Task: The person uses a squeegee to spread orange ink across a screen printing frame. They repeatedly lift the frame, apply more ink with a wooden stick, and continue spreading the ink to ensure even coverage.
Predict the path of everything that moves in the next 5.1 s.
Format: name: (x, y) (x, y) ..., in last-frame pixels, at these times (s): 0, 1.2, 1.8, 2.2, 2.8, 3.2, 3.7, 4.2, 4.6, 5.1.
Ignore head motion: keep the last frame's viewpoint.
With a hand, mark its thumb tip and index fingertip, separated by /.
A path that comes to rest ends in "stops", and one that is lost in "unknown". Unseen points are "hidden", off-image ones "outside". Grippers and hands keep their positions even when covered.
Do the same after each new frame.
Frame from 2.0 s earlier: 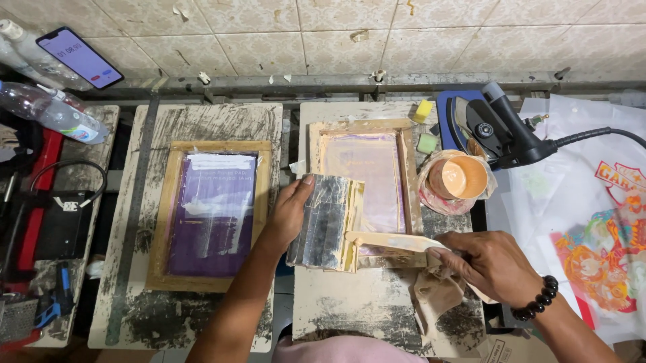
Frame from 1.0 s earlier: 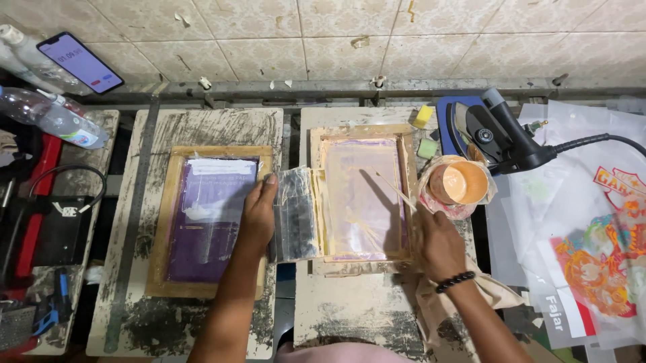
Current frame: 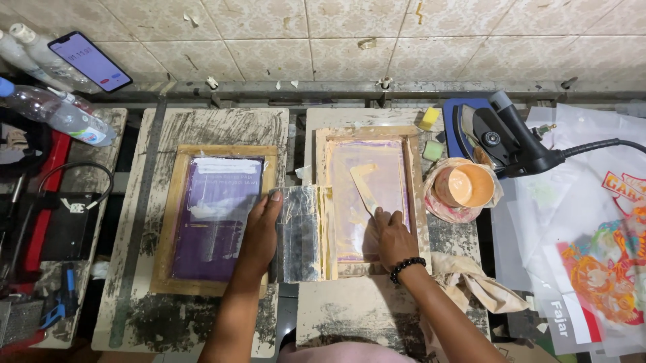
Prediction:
metal-handled squeegee: (307, 234) (309, 242) (313, 241) (314, 242) (318, 240) (325, 225) (355, 201) (378, 228) (376, 215) (386, 216)
wooden ink stick: (370, 204) (415, 201) (393, 194) (394, 208) (494, 210) (475, 209) stops
left hand: (280, 191)/(281, 192) (287, 195)/(280, 199) (291, 195)/(285, 196) (295, 196)/(285, 199) (286, 204)/(286, 198) (293, 204)/(296, 196) (349, 191)/(329, 190) (319, 224)/(312, 220) (318, 224)/(322, 219) (317, 224)/(323, 220)
right hand: (387, 237)/(378, 212) (422, 233)/(423, 212) (395, 230)/(395, 204) (394, 249)/(397, 219) (510, 239)/(502, 223) (475, 223)/(486, 211) (372, 235)/(365, 207) (397, 240)/(397, 226) (386, 226)/(393, 213) (397, 233)/(398, 218)

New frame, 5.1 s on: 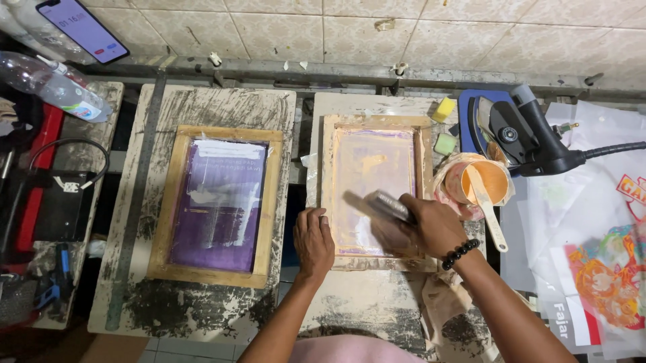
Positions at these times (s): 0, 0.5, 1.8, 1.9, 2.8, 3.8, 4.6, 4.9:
metal-handled squeegee: (392, 212) (373, 238) (370, 205) (370, 205) (393, 213) (350, 229) (358, 238) (351, 240)
wooden ink stick: (487, 208) (487, 208) (487, 208) (487, 208) (487, 208) (487, 209) (471, 213) (456, 210)
left hand: (321, 217)/(326, 213) (318, 216)/(326, 212) (317, 217)/(325, 213) (319, 218)/(326, 213) (370, 246)/(370, 238) (315, 207)/(316, 201) (335, 203)/(341, 195) (329, 202)/(335, 194)
right hand: (402, 230)/(404, 215) (383, 251)/(380, 237) (381, 214)/(379, 195) (381, 214)/(379, 195) (396, 225)/(387, 211) (483, 236)/(507, 223) (503, 247)/(511, 255) (491, 236)/(517, 250)

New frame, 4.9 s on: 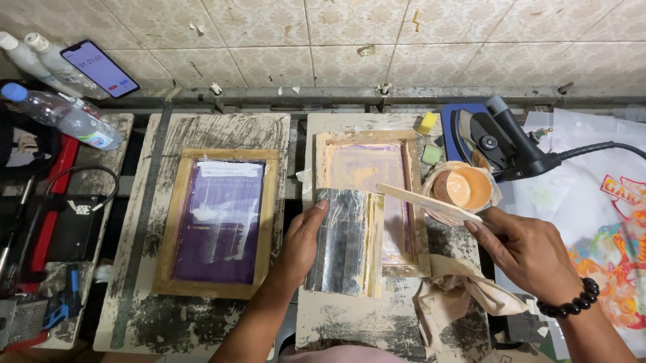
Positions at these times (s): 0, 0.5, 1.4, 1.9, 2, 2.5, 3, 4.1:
metal-handled squeegee: (344, 242) (343, 241) (336, 243) (331, 235) (330, 233) (306, 215) (297, 225) (301, 227)
wooden ink stick: (439, 208) (435, 206) (427, 239) (422, 262) (421, 267) (425, 270) (375, 204) (367, 214)
left hand: (321, 206)/(328, 201) (320, 204)/(331, 202) (314, 204)/(320, 200) (308, 198)/(314, 196) (308, 197)/(314, 194) (280, 183)/(287, 187) (269, 195)/(278, 200) (276, 192)/(289, 202)
right hand: (472, 229)/(498, 242) (470, 226)/(492, 234) (465, 256)/(490, 266) (461, 280)/(472, 283) (461, 284)/(470, 287) (457, 284)/(460, 291) (394, 238)/(390, 210) (392, 245)/(375, 220)

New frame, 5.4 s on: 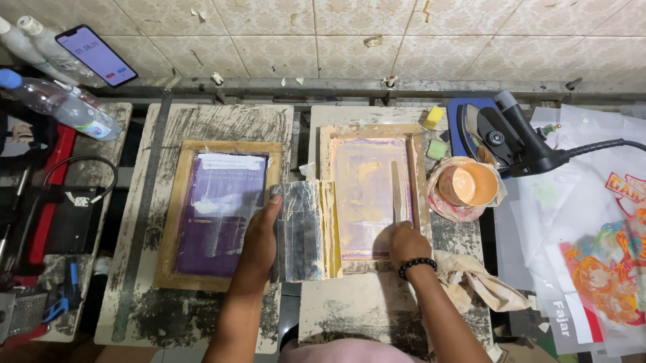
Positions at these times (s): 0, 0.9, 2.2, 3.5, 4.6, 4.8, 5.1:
metal-handled squeegee: (307, 230) (330, 242) (345, 234) stops
wooden ink stick: (397, 202) (478, 208) (472, 204) stops
left hand: (278, 198)/(283, 196) (298, 214)/(303, 207) (324, 213)/(330, 227) (325, 215)/(335, 220) (325, 215)/(335, 223) (326, 215)/(336, 221) (326, 215)/(332, 215)
right hand: (400, 234)/(404, 235) (492, 228)/(490, 240) (403, 182)/(397, 169) (402, 199)/(406, 181) (417, 195)/(425, 175) (411, 200)/(428, 178) (418, 213)/(424, 192)

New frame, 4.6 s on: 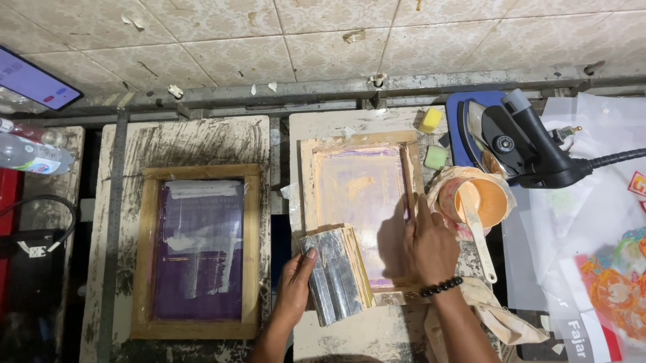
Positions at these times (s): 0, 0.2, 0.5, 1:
metal-handled squeegee: (336, 274) (337, 276) (338, 275) (350, 272)
left hand: (311, 253)/(324, 257) (312, 253)/(324, 253) (312, 254)/(320, 245) (338, 255)/(342, 263)
right hand: (414, 219)/(422, 195) (408, 222)/(425, 194) (416, 234)/(422, 209) (347, 308)/(370, 254)

